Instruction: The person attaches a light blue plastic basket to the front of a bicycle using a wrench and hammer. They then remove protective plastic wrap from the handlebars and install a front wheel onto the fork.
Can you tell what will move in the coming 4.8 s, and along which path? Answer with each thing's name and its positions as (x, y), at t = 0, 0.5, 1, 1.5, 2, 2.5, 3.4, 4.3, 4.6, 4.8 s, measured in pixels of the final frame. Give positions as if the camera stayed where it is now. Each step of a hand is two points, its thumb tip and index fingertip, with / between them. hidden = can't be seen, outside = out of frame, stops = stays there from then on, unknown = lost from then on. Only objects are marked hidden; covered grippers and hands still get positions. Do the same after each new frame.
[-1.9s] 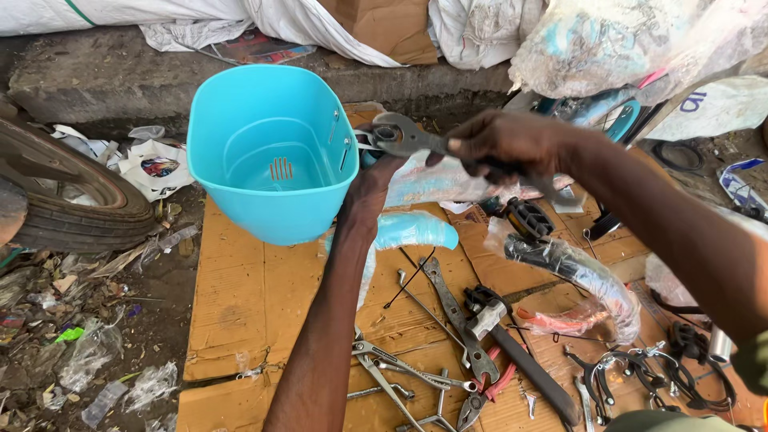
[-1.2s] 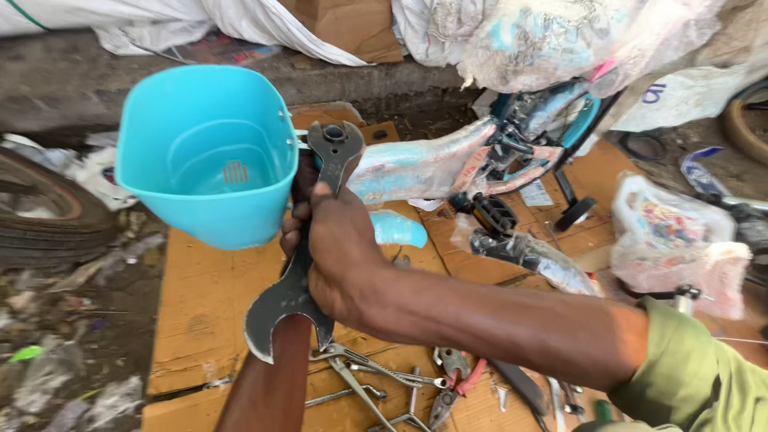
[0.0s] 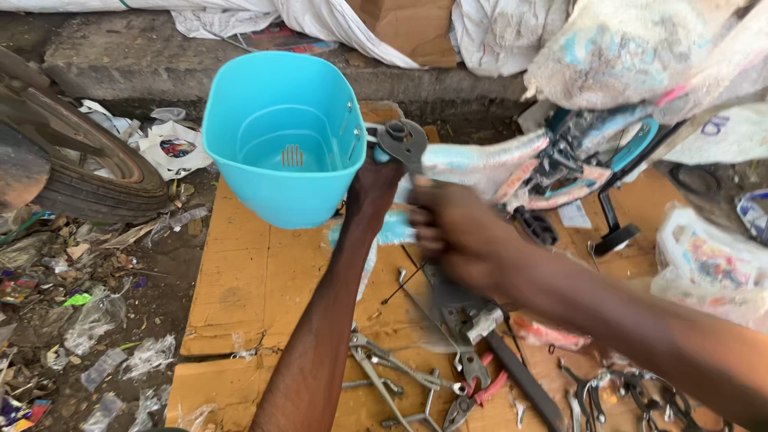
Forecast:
large dark double-ended flat wrench: (426, 226) (454, 201) (478, 167) (335, 224) (476, 171) (348, 225) (454, 201) (486, 156) (479, 150) (474, 161)
left hand: (404, 156)/(389, 147) (409, 151)/(397, 137) (413, 154)/(390, 132) (312, 206)/(325, 188) (414, 151)/(392, 128) (363, 168)/(364, 149) (413, 148)/(397, 130) (416, 145)/(400, 127) (416, 148)/(400, 131) (420, 152)/(402, 134)
right hand: (409, 170)/(413, 193) (442, 169)/(428, 194) (458, 142)/(456, 170) (351, 184)/(338, 192) (458, 155)/(449, 168) (351, 149)/(340, 172) (439, 172)/(429, 190) (470, 144)/(456, 161) (460, 138)/(447, 159) (459, 150)/(454, 171)

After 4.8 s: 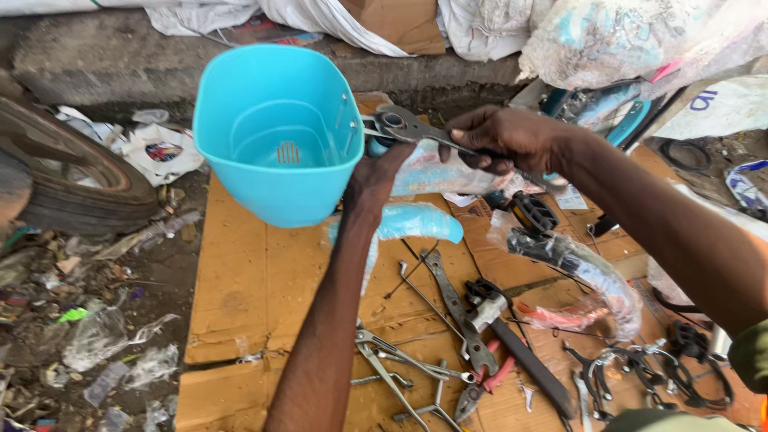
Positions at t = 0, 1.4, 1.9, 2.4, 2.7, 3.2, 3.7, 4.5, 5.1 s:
large dark double-ended flat wrench: (470, 150) (472, 126) (476, 154) (365, 219) (471, 169) (475, 148) (329, 203) (472, 115) (343, 204)
left hand: (416, 145)/(397, 127) (415, 138)/(394, 120) (416, 138)/(400, 121) (341, 171)/(349, 166) (411, 135)/(394, 116) (412, 140)/(396, 122) (333, 168)/(327, 144) (418, 143)/(397, 116) (342, 163)/(359, 155)
right hand: (455, 141)/(451, 161) (451, 113)/(452, 136) (458, 133)/(460, 160) (371, 180)/(367, 186) (457, 144)/(437, 167) (454, 126)/(448, 153) (358, 186)/(345, 186) (439, 108)/(442, 134) (365, 160)/(354, 175)

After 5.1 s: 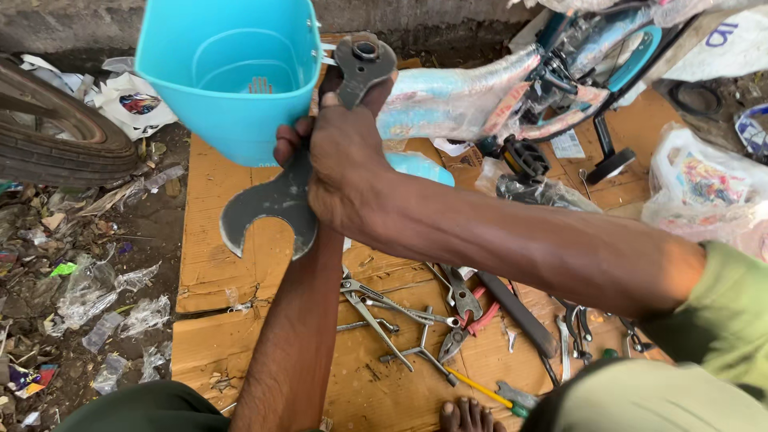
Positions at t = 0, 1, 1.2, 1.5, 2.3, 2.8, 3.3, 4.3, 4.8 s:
large dark double-ended flat wrench: (312, 146) (458, 61) (460, 61) (460, 84) (424, 153) (447, 83) (455, 72) (388, 178) (447, 119)
left hand: (317, 106)/(336, 98) (384, 74)/(372, 56) (387, 74)/(375, 57) (388, 75)/(375, 53) (387, 81)/(369, 59) (397, 87)/(382, 65) (392, 108)/(397, 100) (378, 98)/(356, 67) (386, 90)/(373, 76)
right hand: (332, 97)/(321, 114) (432, 47)/(433, 80) (430, 47)/(430, 79) (432, 61)/(432, 95) (405, 101)/(408, 130) (421, 67)/(410, 80) (423, 61)/(419, 79) (391, 122)/(378, 138) (420, 88)/(415, 111)

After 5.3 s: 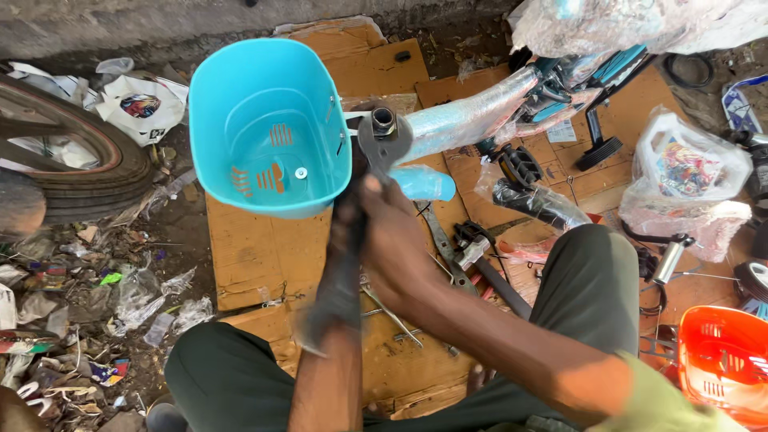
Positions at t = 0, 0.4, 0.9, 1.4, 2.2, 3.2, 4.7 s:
large dark double-ended flat wrench: (355, 228) (464, 164) (349, 208) (468, 153) (354, 228) (368, 245) (469, 135)
left hand: (361, 177)/(368, 151) (400, 134)/(391, 115) (394, 174)/(384, 156) (400, 134)/(388, 113) (352, 165)/(363, 171) (396, 152)/(394, 146) (409, 134)/(399, 116)
right hand: (368, 179)/(358, 185) (436, 139)/(424, 159) (366, 156)/(358, 172) (440, 134)/(430, 151) (364, 184)/(356, 195) (382, 196)/(371, 211) (436, 125)/(446, 155)

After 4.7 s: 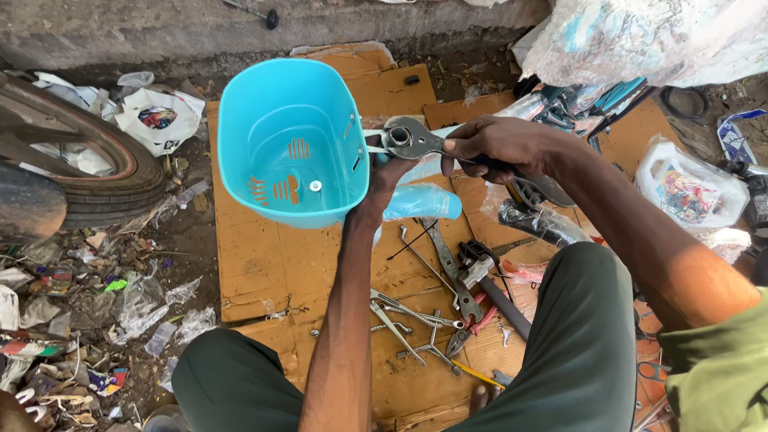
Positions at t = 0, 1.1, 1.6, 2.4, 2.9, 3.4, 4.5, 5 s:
large dark double-ended flat wrench: (478, 158) (487, 187) (465, 186) (443, 209) (473, 176) (351, 219) (372, 230) (456, 197)
left hand: (419, 155)/(410, 137) (422, 150)/(411, 139) (421, 157)/(410, 141) (414, 157)/(407, 144) (405, 149)/(402, 136) (390, 214)/(386, 205) (359, 193)/(361, 200) (418, 155)/(404, 128)
right hand: (447, 147)/(454, 176) (463, 158)/(462, 186) (440, 161)/(451, 189) (430, 180)/(421, 199) (443, 158)/(457, 184) (369, 174)/(357, 188) (385, 181)/(374, 198) (442, 171)/(433, 197)

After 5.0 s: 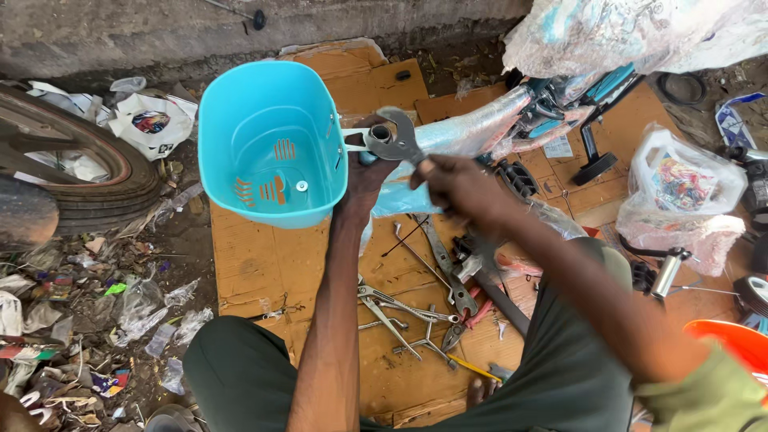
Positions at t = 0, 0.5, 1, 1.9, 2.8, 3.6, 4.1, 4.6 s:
large dark double-ended flat wrench: (442, 192) (456, 165) (351, 225) (456, 164) (421, 224) (426, 211) (424, 220) (458, 164)
left hand: (403, 151)/(389, 124) (405, 155)/(392, 138) (402, 214)/(390, 203) (406, 152)/(394, 141) (402, 162)/(389, 148) (408, 156)/(396, 143) (395, 154)/(388, 145) (409, 153)/(395, 142)
right hand: (426, 167)/(419, 193) (427, 150)/(443, 173) (367, 177)/(359, 194) (425, 150)/(444, 176) (410, 192)/(402, 211) (408, 172)/(411, 195) (411, 184)/(405, 207) (429, 153)/(444, 180)

